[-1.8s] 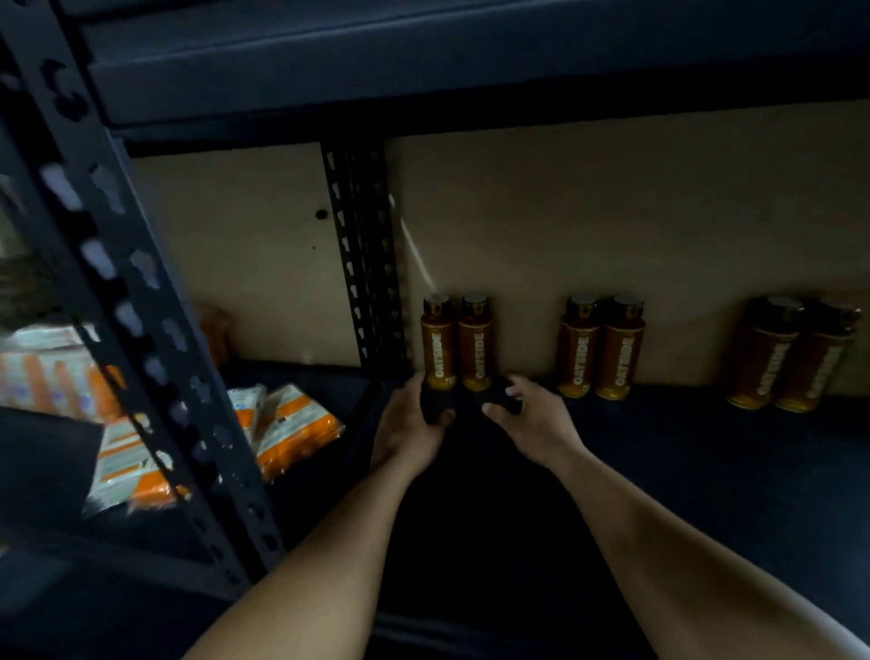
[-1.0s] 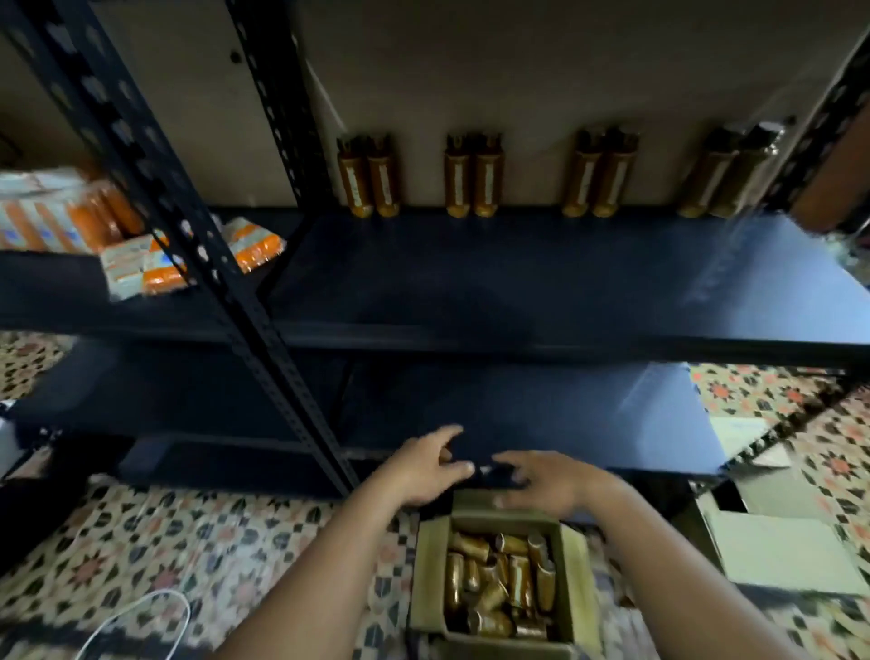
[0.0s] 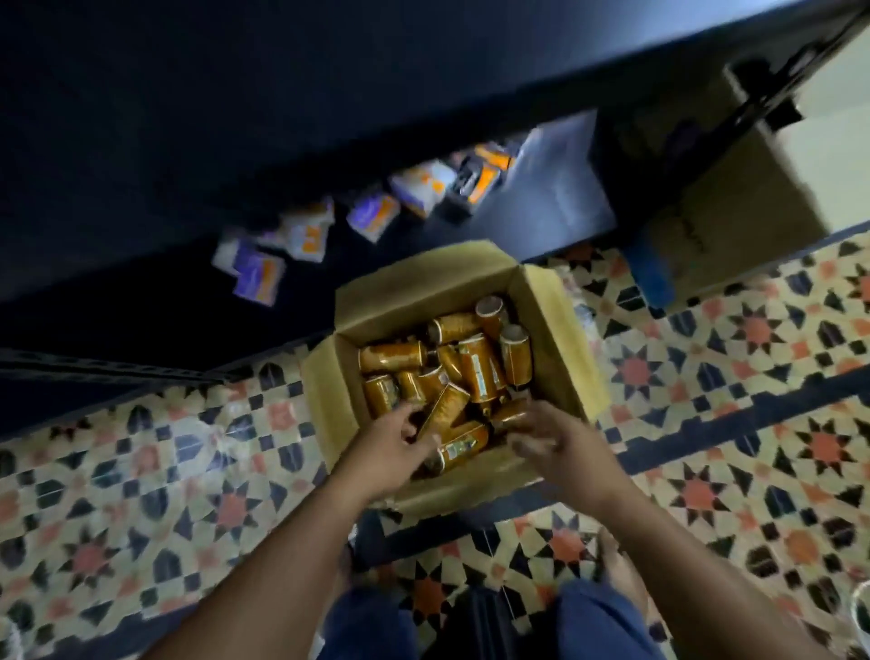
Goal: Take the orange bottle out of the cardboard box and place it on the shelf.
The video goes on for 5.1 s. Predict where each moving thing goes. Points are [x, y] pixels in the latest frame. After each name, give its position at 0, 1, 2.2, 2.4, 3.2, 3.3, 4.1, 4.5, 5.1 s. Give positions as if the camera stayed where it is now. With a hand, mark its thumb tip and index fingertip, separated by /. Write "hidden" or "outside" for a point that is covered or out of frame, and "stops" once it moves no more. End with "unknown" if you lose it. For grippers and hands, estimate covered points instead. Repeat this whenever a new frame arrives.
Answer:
orange Oatside bottle: [444, 410] [435, 370] [423, 359] [412, 343] hidden hidden hidden hidden hidden
orange Oatside bottle: [515, 357] [497, 349] [501, 357] [519, 341] hidden hidden hidden hidden hidden
left hand: [439, 430]/[423, 393] [446, 374]/[426, 349] [429, 376]/[407, 340] [415, 359]/[389, 329] unknown
right hand: [512, 436]/[512, 401] [485, 357]/[503, 335] [505, 377]/[516, 340] [524, 365]/[533, 316] unknown

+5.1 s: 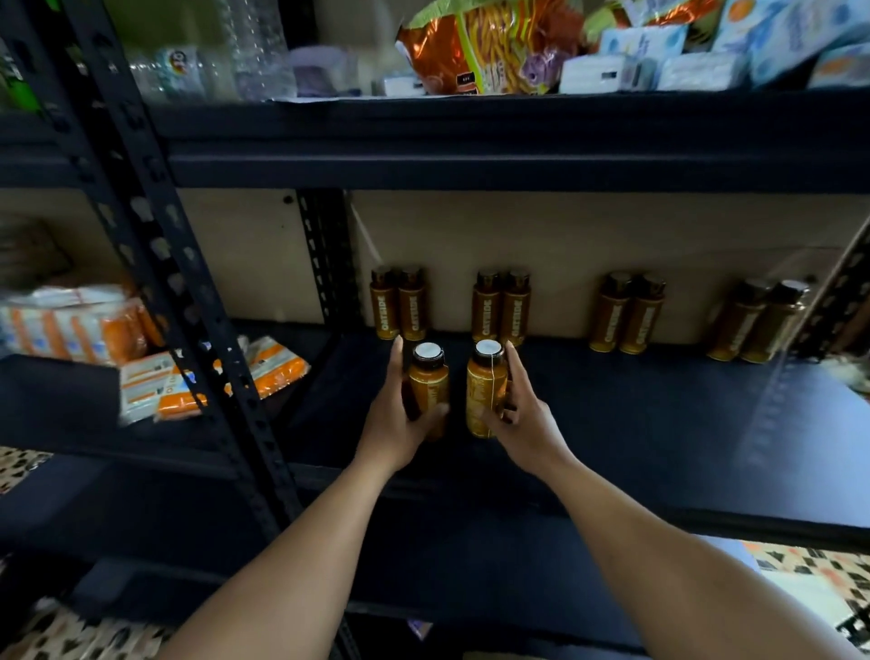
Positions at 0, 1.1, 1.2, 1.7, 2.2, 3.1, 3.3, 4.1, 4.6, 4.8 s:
orange Oatside bottle: [428, 389] [432, 388] [431, 387] [432, 389] [433, 388] [432, 389] [433, 389] [424, 383] [375, 369] [366, 365]
orange Oatside bottle: [485, 389] [488, 388] [487, 388] [488, 388] [490, 387] [489, 390] [486, 389] [466, 383] [413, 368] [405, 365]
left hand: [451, 403]/[400, 336] [451, 421]/[390, 352] [446, 426]/[396, 355] [450, 428]/[396, 354] [452, 423]/[400, 354] [450, 425]/[401, 356] [451, 424]/[403, 356] [439, 418]/[399, 352] [390, 398]/[350, 338] [381, 395]/[342, 339]
right hand: [477, 411]/[507, 337] [483, 424]/[516, 354] [484, 426]/[520, 352] [470, 423]/[526, 346] [469, 422]/[517, 349] [471, 429]/[517, 356] [473, 428]/[513, 357] [455, 427]/[484, 351] [401, 406]/[430, 334] [392, 402]/[423, 332]

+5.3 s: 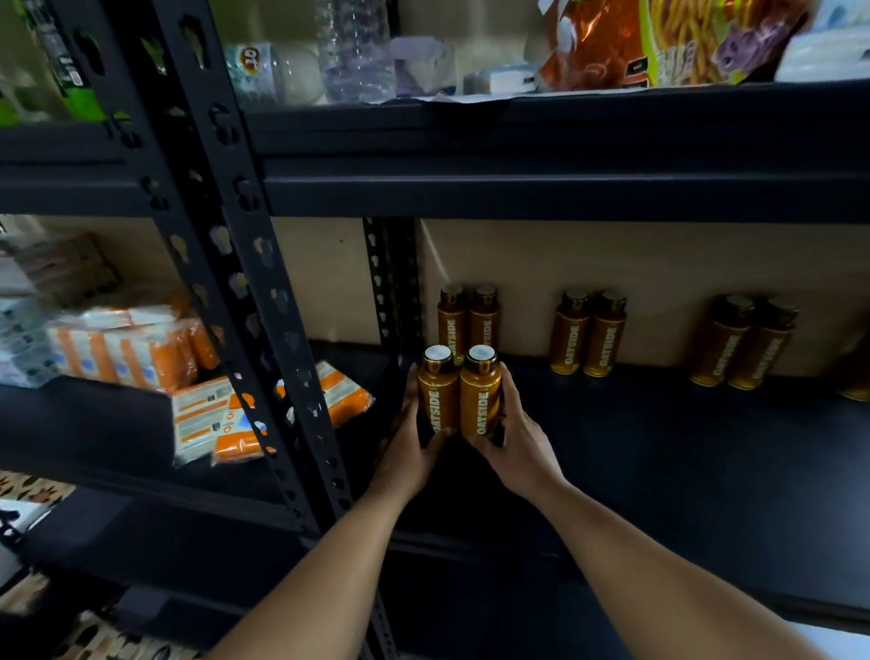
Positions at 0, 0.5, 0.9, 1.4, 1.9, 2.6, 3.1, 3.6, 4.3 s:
orange Oatside bottle: [438, 392] [464, 373] [476, 367] [475, 369] [474, 371] stops
orange Oatside bottle: [478, 392] [503, 375] [514, 371] [513, 371] stops
left hand: [459, 422]/[415, 362] [479, 403]/[442, 344] [489, 401]/[453, 342] [487, 403]/[452, 343] [487, 405]/[451, 345] [484, 460]/[440, 400] outside outside outside
right hand: [468, 434]/[503, 358] [491, 417]/[525, 343] [497, 408]/[540, 342] [498, 409]/[537, 343] [498, 413]/[536, 345] [535, 470]/[559, 427] outside outside outside

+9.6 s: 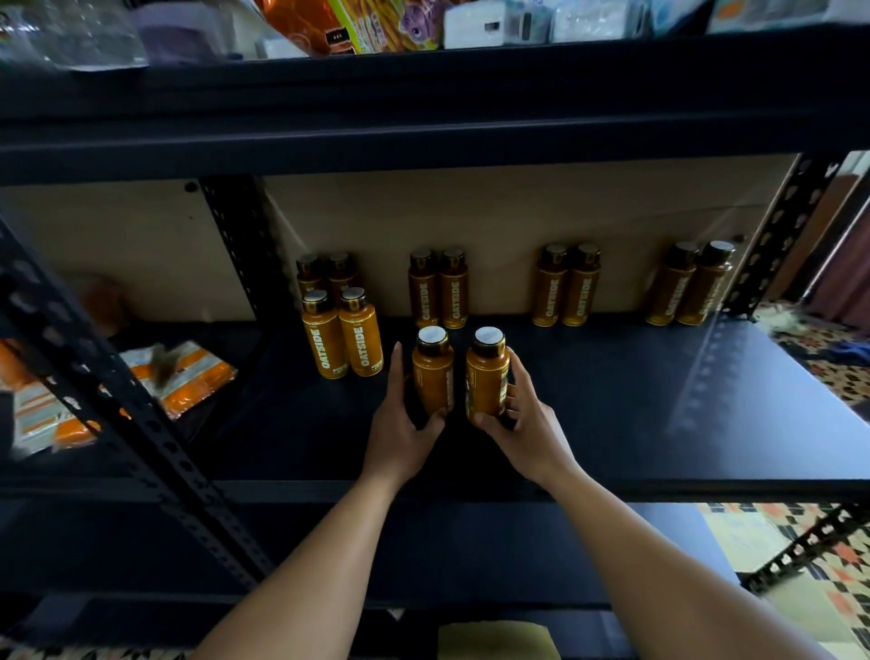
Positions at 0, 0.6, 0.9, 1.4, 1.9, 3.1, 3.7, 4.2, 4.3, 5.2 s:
orange Oatside bottle: [434, 373] [437, 375] [441, 376] [446, 364] [449, 337] [448, 337] [448, 337] [448, 337] [448, 336] [447, 344]
orange Oatside bottle: [487, 376] [487, 375] [485, 376] [487, 365] [487, 336] [486, 336] [485, 336] [485, 335] [485, 335] [483, 344]
left hand: [446, 411]/[394, 343] [457, 416]/[400, 349] [461, 412]/[415, 348] [463, 397]/[423, 328] [466, 364]/[431, 304] [461, 364]/[423, 305] [460, 363]/[426, 305] [459, 363]/[426, 306] [460, 364]/[425, 306] [441, 429]/[425, 400]
right hand: [475, 418]/[510, 346] [475, 418]/[510, 346] [473, 418]/[507, 347] [475, 405]/[508, 335] [476, 371]/[503, 307] [480, 370]/[509, 308] [475, 367]/[503, 309] [476, 368]/[505, 308] [476, 368]/[505, 308] [504, 426]/[518, 406]

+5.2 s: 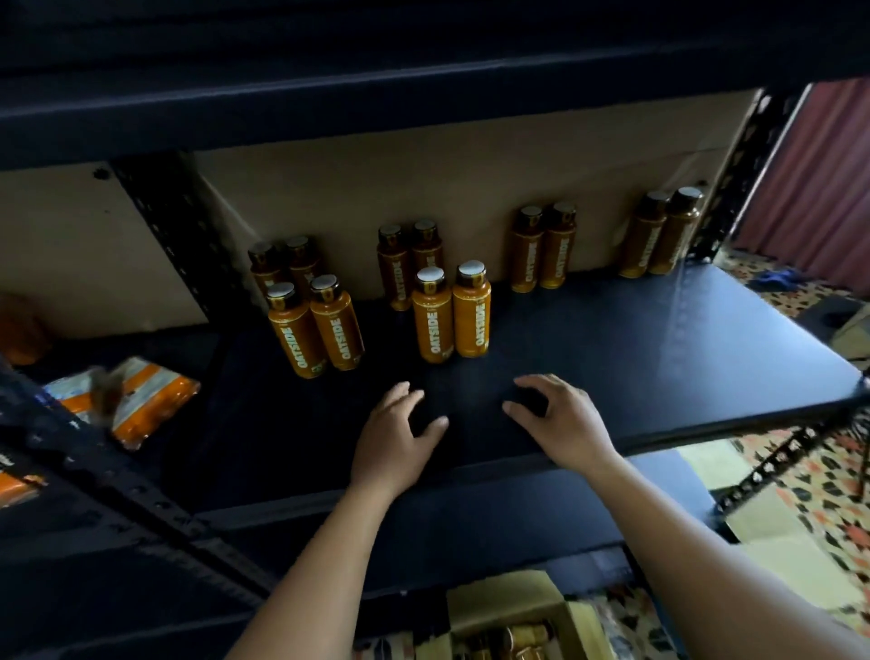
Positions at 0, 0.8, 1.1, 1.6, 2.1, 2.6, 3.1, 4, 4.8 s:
orange Oatside bottle: hidden [532, 643] [532, 643] [532, 643] [529, 640] [518, 650] [525, 648] [650, 524] [545, 389]
orange Oatside bottle: hidden outside outside outside outside outside [575, 649] [836, 564] [666, 393]
left hand: [442, 413]/[418, 385] outside outside outside/[492, 654] [523, 644]/[506, 628] outside/[499, 637] outside/[501, 648] [677, 583]/[633, 501] [565, 430]/[529, 372]
right hand: [506, 401]/[515, 377] outside outside outside outside outside [577, 653]/[592, 631] [814, 543]/[839, 463] [644, 382]/[672, 334]

